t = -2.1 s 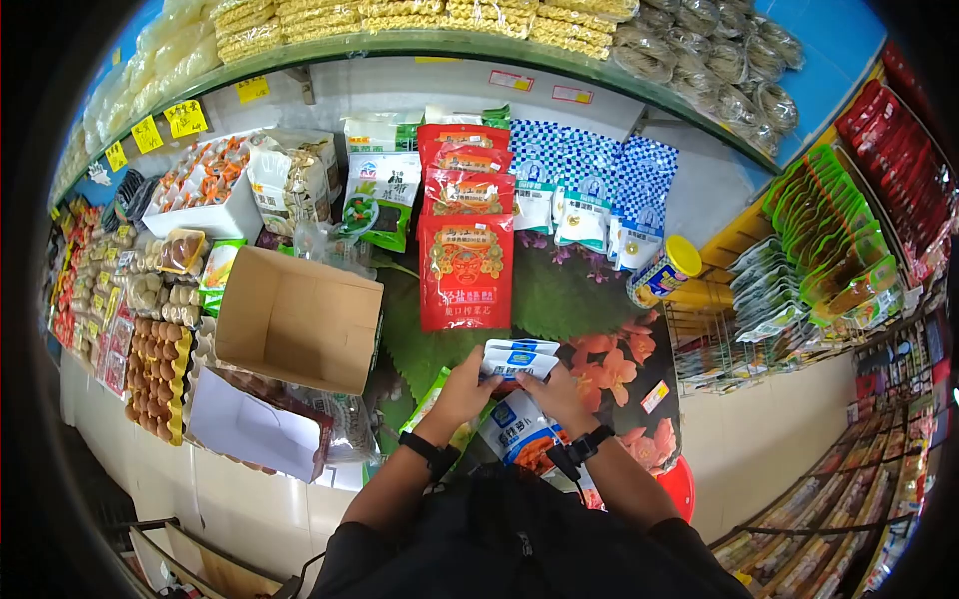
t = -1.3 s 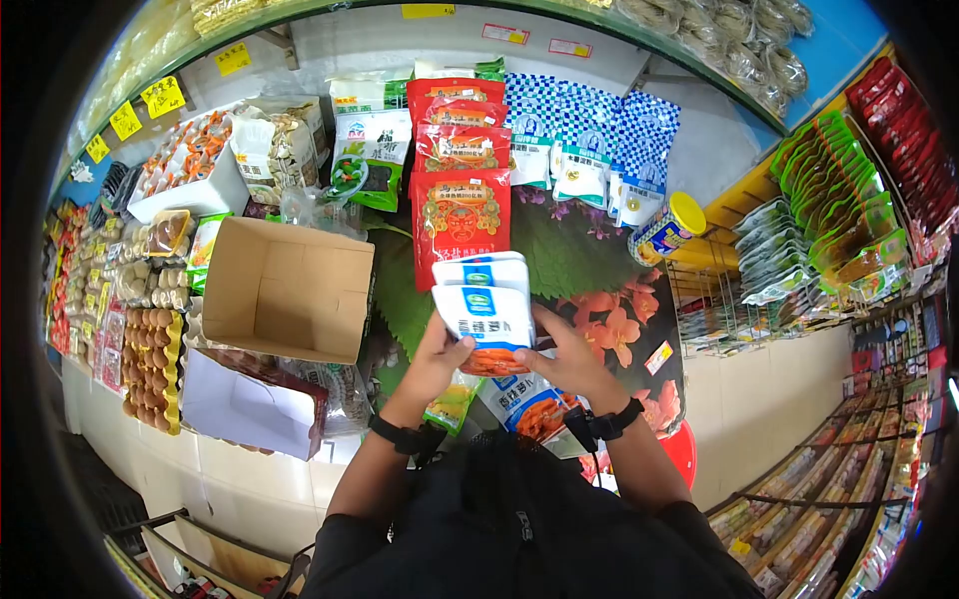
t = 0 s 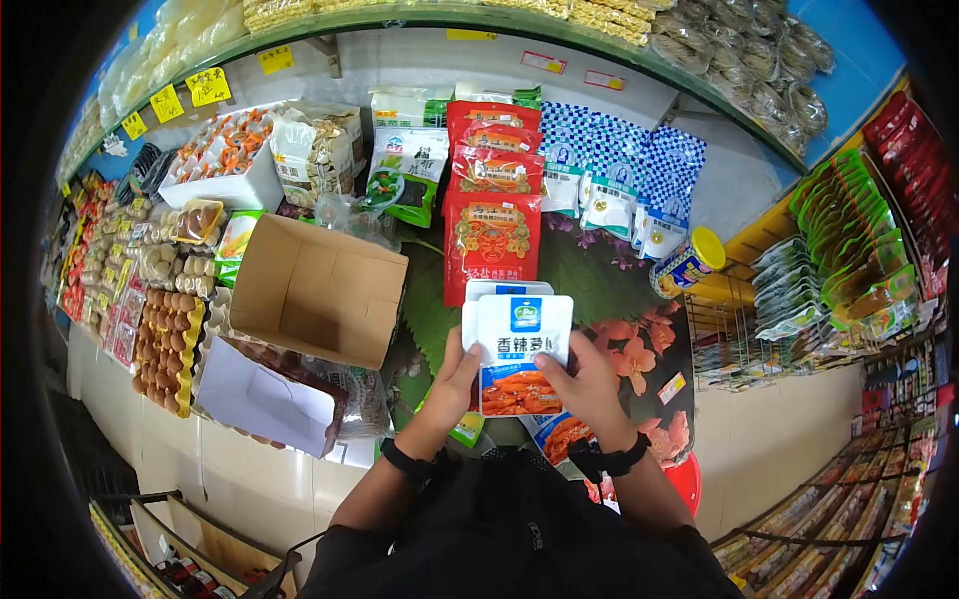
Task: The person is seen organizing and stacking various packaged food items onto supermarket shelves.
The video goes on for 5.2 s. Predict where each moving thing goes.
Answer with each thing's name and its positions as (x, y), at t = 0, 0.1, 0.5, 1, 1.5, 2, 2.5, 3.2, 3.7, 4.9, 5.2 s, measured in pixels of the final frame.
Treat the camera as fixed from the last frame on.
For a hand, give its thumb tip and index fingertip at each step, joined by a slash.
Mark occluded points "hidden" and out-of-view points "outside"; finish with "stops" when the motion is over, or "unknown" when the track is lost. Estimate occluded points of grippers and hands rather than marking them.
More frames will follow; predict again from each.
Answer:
stack of white and blue spicy radish packets: (518, 350) (513, 351) (534, 339) (533, 341) (527, 328) (518, 351) (468, 347) (464, 361) (475, 379) (512, 356) (524, 359)
single white and blue spicy radish packet: (560, 434) (560, 434) (560, 434) (560, 434) (560, 434) (560, 434) (556, 415) (561, 391) (488, 408) hidden hidden
left hand: (485, 351)/(482, 328) (496, 356)/(487, 330) (522, 369)/(503, 326) (520, 362)/(508, 337) (519, 365)/(510, 330) (507, 356)/(501, 332) (454, 355)/(453, 333) (449, 375)/(450, 342) (457, 385)/(463, 356) (505, 368)/(502, 326) (501, 366)/(497, 335)
right hand: (541, 361)/(543, 343) (535, 362)/(545, 352) (541, 365)/(537, 344) (538, 359)/(547, 335) (540, 358)/(548, 327) (539, 384)/(542, 352) (565, 406)/(576, 398) (575, 384)/(573, 376) (524, 381)/(515, 376) (529, 380)/(524, 337) (542, 378)/(556, 322)

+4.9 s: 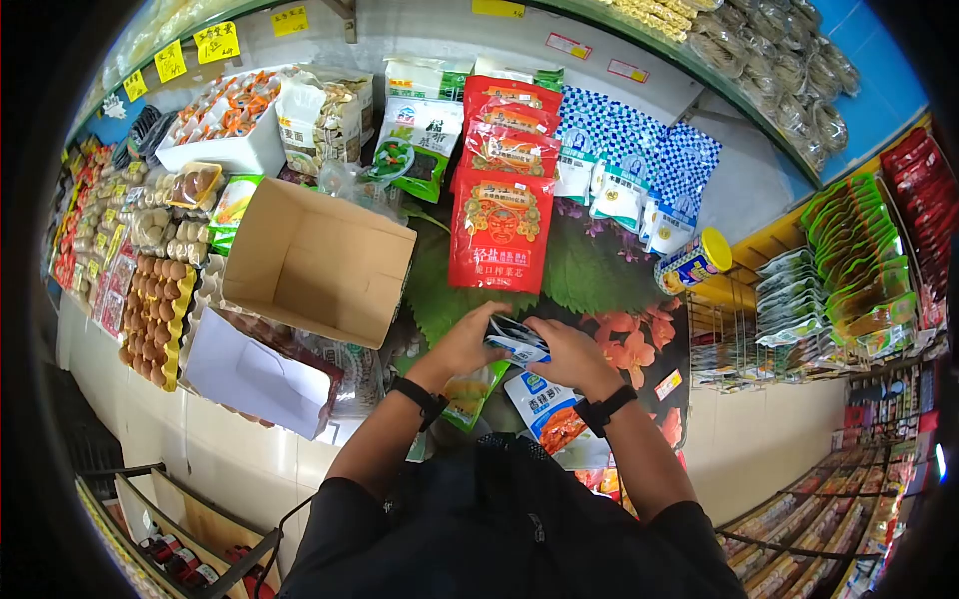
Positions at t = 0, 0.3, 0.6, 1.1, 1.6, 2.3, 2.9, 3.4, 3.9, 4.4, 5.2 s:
stack of white and blue spicy radish packets: (517, 341) (530, 345) (531, 347) (532, 338) (544, 332) (528, 381) (520, 396) (530, 377) (549, 352) (544, 363) (541, 350)
left hand: (509, 354)/(509, 310) (505, 351)/(503, 319) (500, 351)/(502, 323) (500, 344)/(498, 315) (503, 335)/(505, 321) (503, 357)/(501, 353) (501, 372)/(502, 370) (525, 341)/(511, 310) (545, 370)/(508, 289) (531, 382)/(524, 335) (526, 369)/(520, 329)
right hand: (533, 368)/(530, 323) (547, 367)/(564, 310) (543, 372)/(554, 331) (545, 361)/(555, 327) (551, 365)/(550, 347) (536, 409)/(573, 334) (522, 423)/(535, 352) (527, 407)/(528, 361) (539, 393)/(544, 348) (529, 394)/(533, 360) (532, 377)/(542, 346)

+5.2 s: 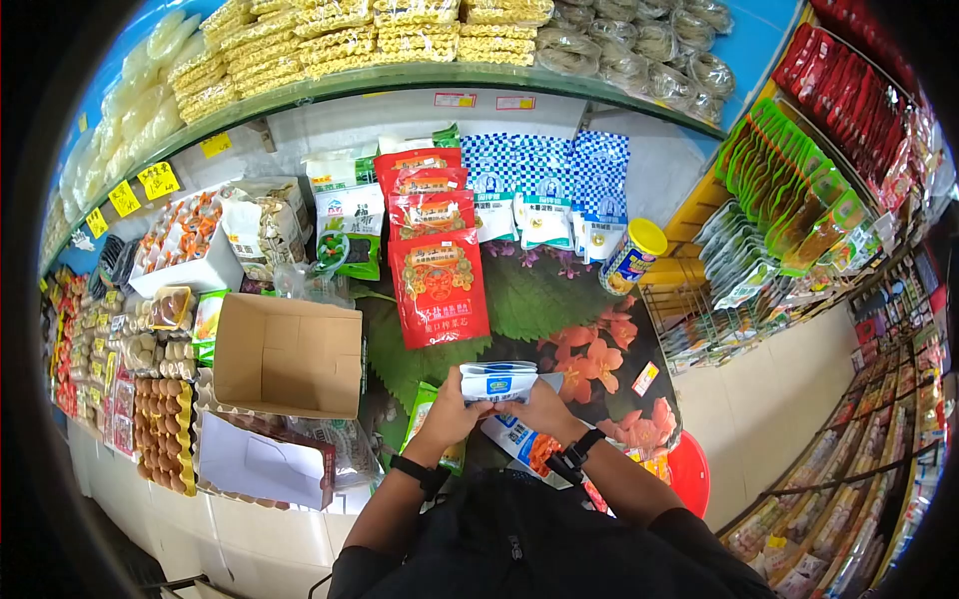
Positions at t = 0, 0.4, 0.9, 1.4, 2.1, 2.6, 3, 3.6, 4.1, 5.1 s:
stack of white and blue spicy radish packets: (498, 383) (494, 386) (516, 368) (528, 299) (502, 251) (500, 247) (499, 245) (503, 254) stops
left hand: (488, 404)/(473, 370) (486, 388)/(468, 365) (472, 372)/(464, 359) (443, 377)/(444, 370) (438, 381)/(442, 372) stops
right hand: (497, 410)/(500, 380) (496, 396)/(497, 368) (519, 374)/(520, 360) (532, 303)/(538, 296) (501, 254)/(505, 240) (503, 255)/(525, 215) (485, 252)/(488, 225) (490, 283)/(497, 240) (492, 293)/(495, 248) (489, 282)/(523, 243)

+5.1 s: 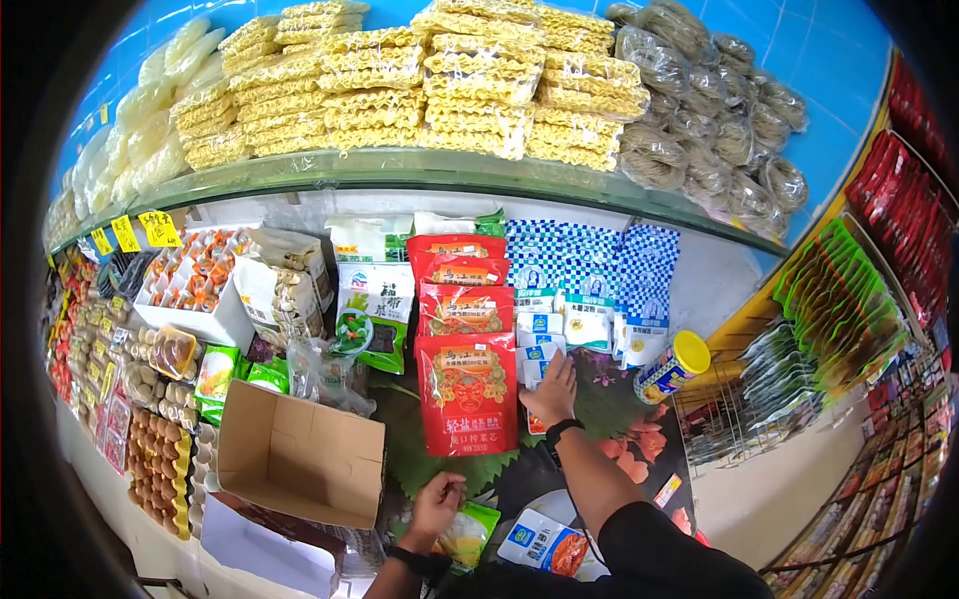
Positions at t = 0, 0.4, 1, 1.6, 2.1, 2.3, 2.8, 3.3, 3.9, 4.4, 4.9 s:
stack of white and blue spicy radish packets: (541, 367) (541, 367) (542, 371) (541, 369) (541, 371) (541, 373) (542, 375) (538, 378) (538, 379) (542, 388) (542, 388)
left hand: (457, 488)/(464, 482) (456, 488)/(463, 482) (456, 489)/(464, 482) (456, 489)/(464, 482) (456, 490)/(463, 482) (456, 490)/(463, 481) (456, 489)/(462, 481) (456, 487)/(462, 482) (457, 487)/(463, 482) (462, 486)/(466, 482) (465, 532)/(466, 516)
right hand: (521, 389)/(562, 350) (523, 387)/(566, 352) (525, 392)/(569, 357) (522, 389)/(560, 349) (520, 391)/(551, 362) (524, 387)/(559, 362) (541, 372)/(564, 348) (540, 373)/(557, 349) (553, 371)/(565, 358) (629, 454)/(625, 444) (566, 564)/(589, 520)

